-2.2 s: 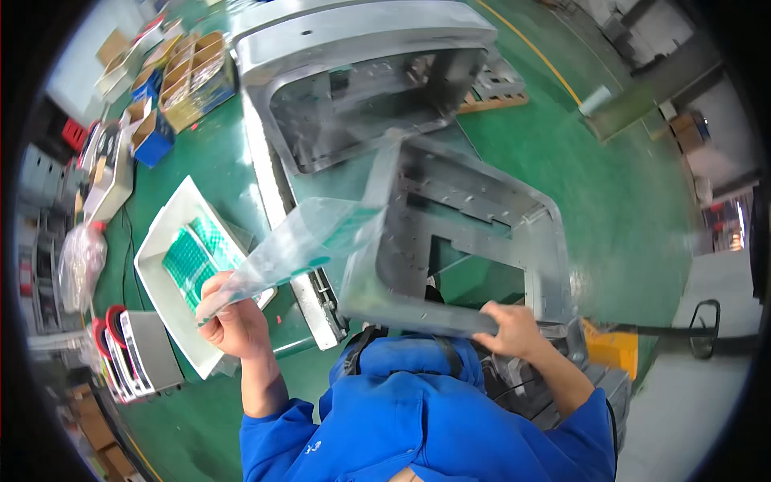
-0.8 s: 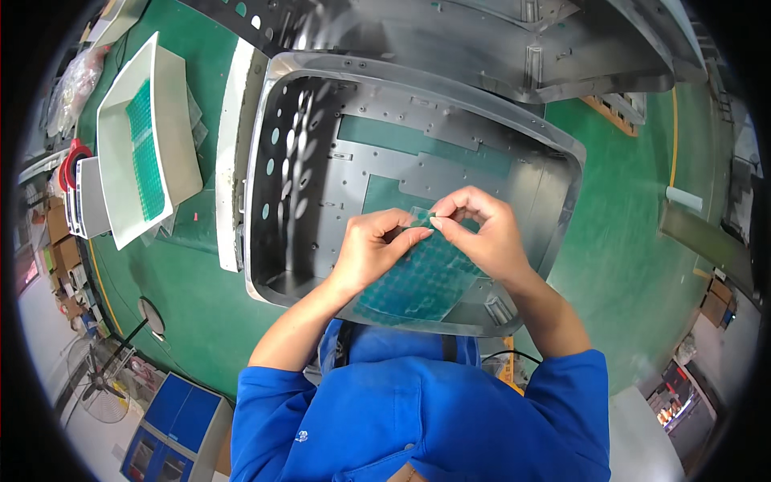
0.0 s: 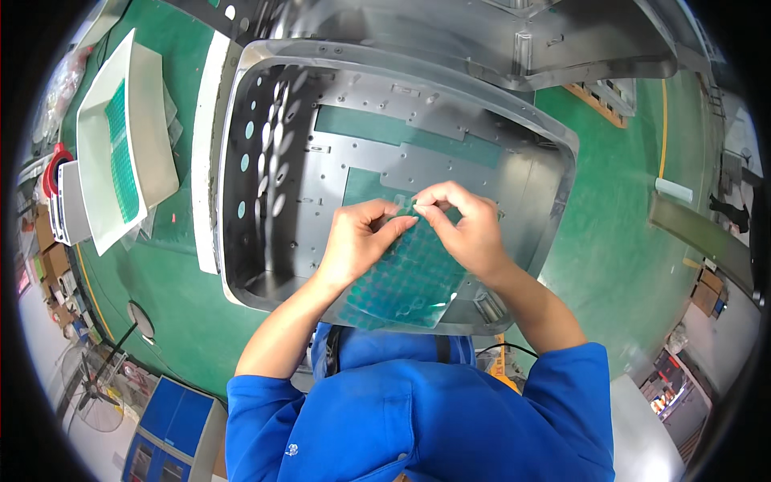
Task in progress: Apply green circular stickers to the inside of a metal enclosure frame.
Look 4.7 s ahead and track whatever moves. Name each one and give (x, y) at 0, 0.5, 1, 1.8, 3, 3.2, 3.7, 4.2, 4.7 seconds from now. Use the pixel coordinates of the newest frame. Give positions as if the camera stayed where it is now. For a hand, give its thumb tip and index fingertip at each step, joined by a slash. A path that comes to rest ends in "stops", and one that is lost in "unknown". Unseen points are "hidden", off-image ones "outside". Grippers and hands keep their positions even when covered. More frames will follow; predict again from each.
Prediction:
clear sheet of green stickers: (405, 270) (405, 280) (392, 277) (382, 261) (388, 249) (388, 248) (386, 247) (360, 271) (372, 302)
green circular sticker: hidden hidden (404, 218) (466, 128) stops
left hand: (409, 222)/(402, 222) (391, 222)/(385, 229) (397, 225)/(387, 223) (356, 205)/(350, 218) (353, 201)/(350, 218) (353, 201)/(350, 218) (353, 201)/(349, 216) (324, 235)/(320, 238) (355, 279)/(355, 268)
right hand: (424, 209)/(424, 195) (416, 225)/(408, 211) (412, 222)/(412, 210) (469, 127)/(471, 123) (462, 130)/(465, 128) (465, 128)/(465, 126) (462, 163)/(461, 129) (454, 166)/(465, 134) (380, 290)/(378, 272)

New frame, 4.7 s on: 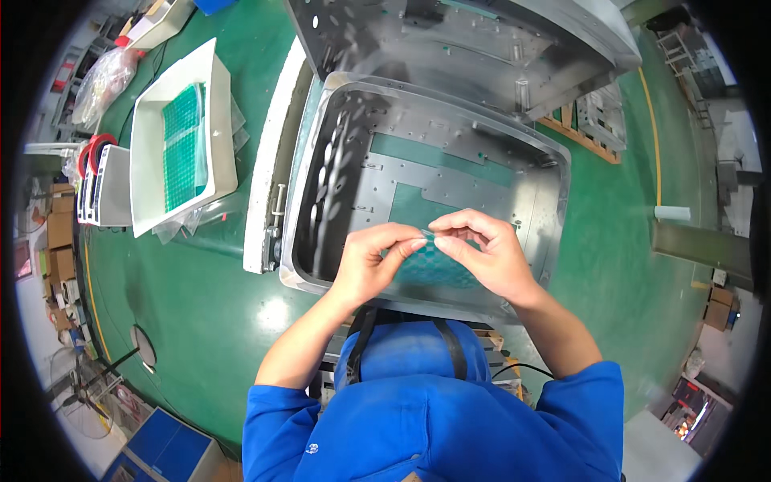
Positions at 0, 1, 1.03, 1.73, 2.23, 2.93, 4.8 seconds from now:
clear sheet of green stickers: (431, 260) (428, 278) (428, 278) (430, 275) (431, 274) (425, 267) (421, 275)
green circular sticker: (429, 233) (438, 178) stops
left hand: (416, 243)/(416, 236) (412, 266)/(404, 269) (413, 266)/(404, 269) (414, 265)/(406, 269) (411, 263)/(403, 268) (404, 250)/(396, 254) (414, 280)/(404, 278)
right hand: (441, 243)/(438, 231) (443, 179)/(443, 178) (443, 178)/(443, 178) (445, 178)/(445, 178) (442, 178)/(448, 171) (433, 251)/(432, 242) (448, 198)/(449, 196)

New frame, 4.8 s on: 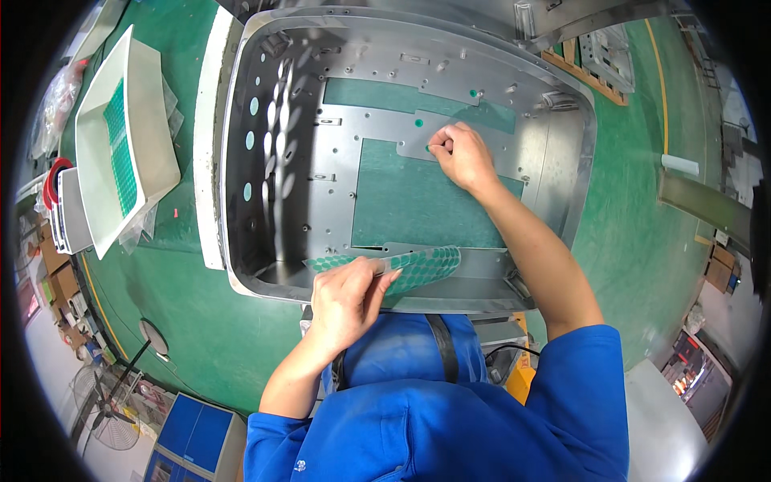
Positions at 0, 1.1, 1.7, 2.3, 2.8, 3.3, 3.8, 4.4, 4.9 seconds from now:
clear sheet of green stickers: (400, 268) (345, 381) (361, 354) (362, 353) (362, 357) (362, 361) (397, 361) (366, 355) (373, 359)
green circular sticker: hidden (322, 332) (340, 185) (340, 186) (337, 187) (331, 191) stops
green circular sticker: hidden hidden hidden hidden hidden hidden (384, 314) (415, 244) (414, 248)
left hand: (391, 274)/(377, 274) (315, 346)/(310, 340) (333, 326)/(329, 321) (340, 328)/(331, 322) unknown
right hand: (435, 150)/(436, 146) (337, 336)/(333, 322) (349, 185)/(348, 181) (348, 183)/(350, 180) (344, 186)/(347, 178) (342, 299)/(335, 284) (400, 315)/(400, 308) (424, 242)/(423, 240) (421, 247)/(420, 245)

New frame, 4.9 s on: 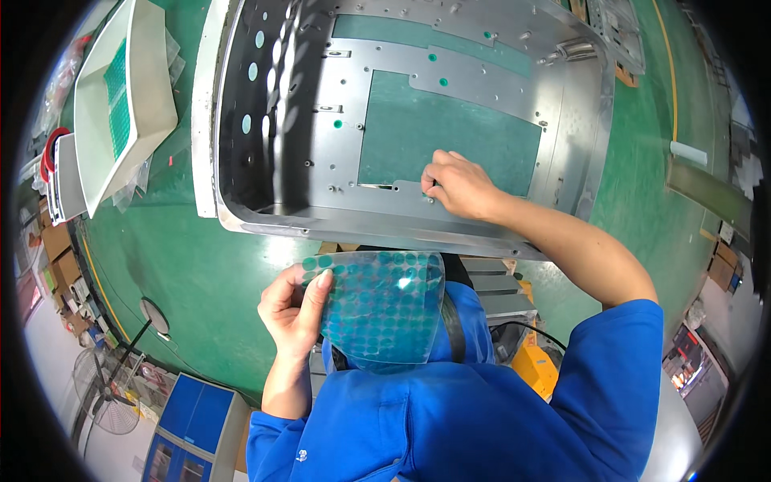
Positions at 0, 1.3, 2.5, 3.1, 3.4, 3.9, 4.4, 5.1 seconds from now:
clear sheet of green stickers: (379, 307) (386, 307) (463, 133) (447, 119) (445, 124) stops
green circular sticker: hidden hidden (514, 87) (489, 94) (528, 178) (523, 175) stops
left hand: (324, 278)/(319, 266) (328, 277)/(321, 268) (491, 89)/(488, 90) (472, 89)/(465, 89) (467, 79)/(451, 80) stops
right hand: (433, 191)/(432, 189) (428, 185)/(433, 169) (523, 106)/(533, 99) (502, 109)/(506, 110) (529, 175)/(531, 176) (525, 175)/(527, 178) (520, 177)/(521, 179) (521, 179)/(519, 178)

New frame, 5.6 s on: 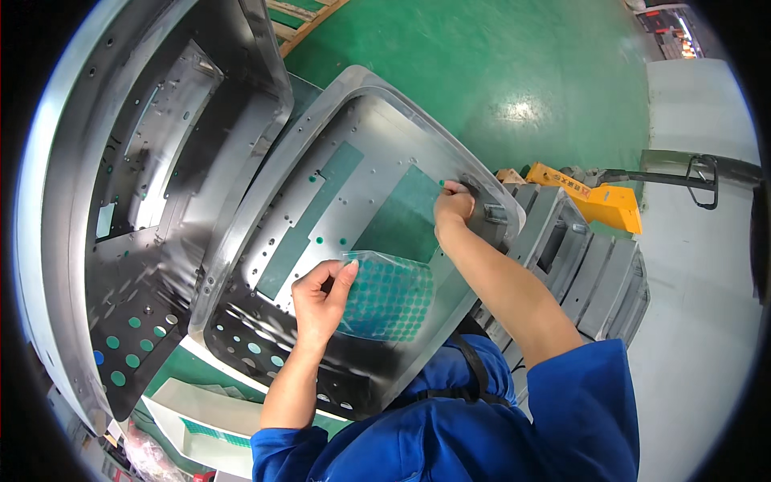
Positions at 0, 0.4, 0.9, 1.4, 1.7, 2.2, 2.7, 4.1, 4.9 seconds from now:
gray metal enclosure frame: (354, 241) (354, 241) (347, 276) (284, 218) (277, 237) (341, 280) stops
clear sheet of green stickers: (384, 296) (378, 305) (261, 432) (260, 426) (269, 448) (265, 360) (377, 394) (379, 323) (375, 320)
left hand: (352, 265)/(350, 274) (337, 278)/(334, 283) (224, 462)/(224, 456) (192, 404)/(198, 395) (215, 427)/(218, 417) (232, 401)/(234, 395) (324, 397)/(325, 391) (324, 309)/(330, 311) (317, 311)/(324, 313)
right hand: (442, 191)/(443, 185) (428, 208)/(443, 182) (428, 373)/(435, 337) outside (462, 40)/(413, 46) (362, 107)/(357, 133) (355, 381)/(335, 365) (269, 225)/(268, 223) (266, 226)/(264, 220)

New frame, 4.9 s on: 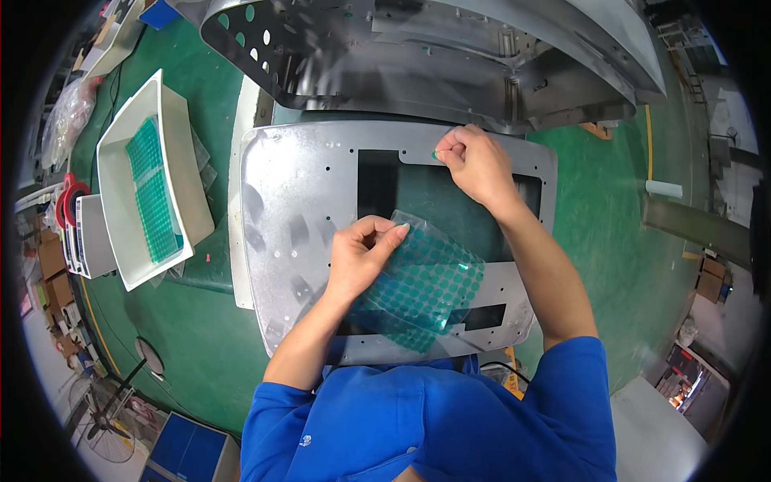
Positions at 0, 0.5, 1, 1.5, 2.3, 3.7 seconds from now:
clear sheet of green stickers: (424, 280) (419, 289) (449, 318) (459, 303) (457, 299) (426, 364)
green circular sticker: hidden hidden (490, 279) (546, 224) stops
left hand: (403, 228)/(399, 234) (380, 248)/(373, 248) (440, 280)/(437, 273) (451, 260)/(446, 257) (446, 256)/(437, 255) (396, 342)/(389, 342)
right hand: (443, 154)/(446, 150) (442, 237)/(441, 203) (484, 282)/(483, 270) (539, 223)/(540, 220) (536, 221)/(536, 218) (465, 343)/(468, 322)

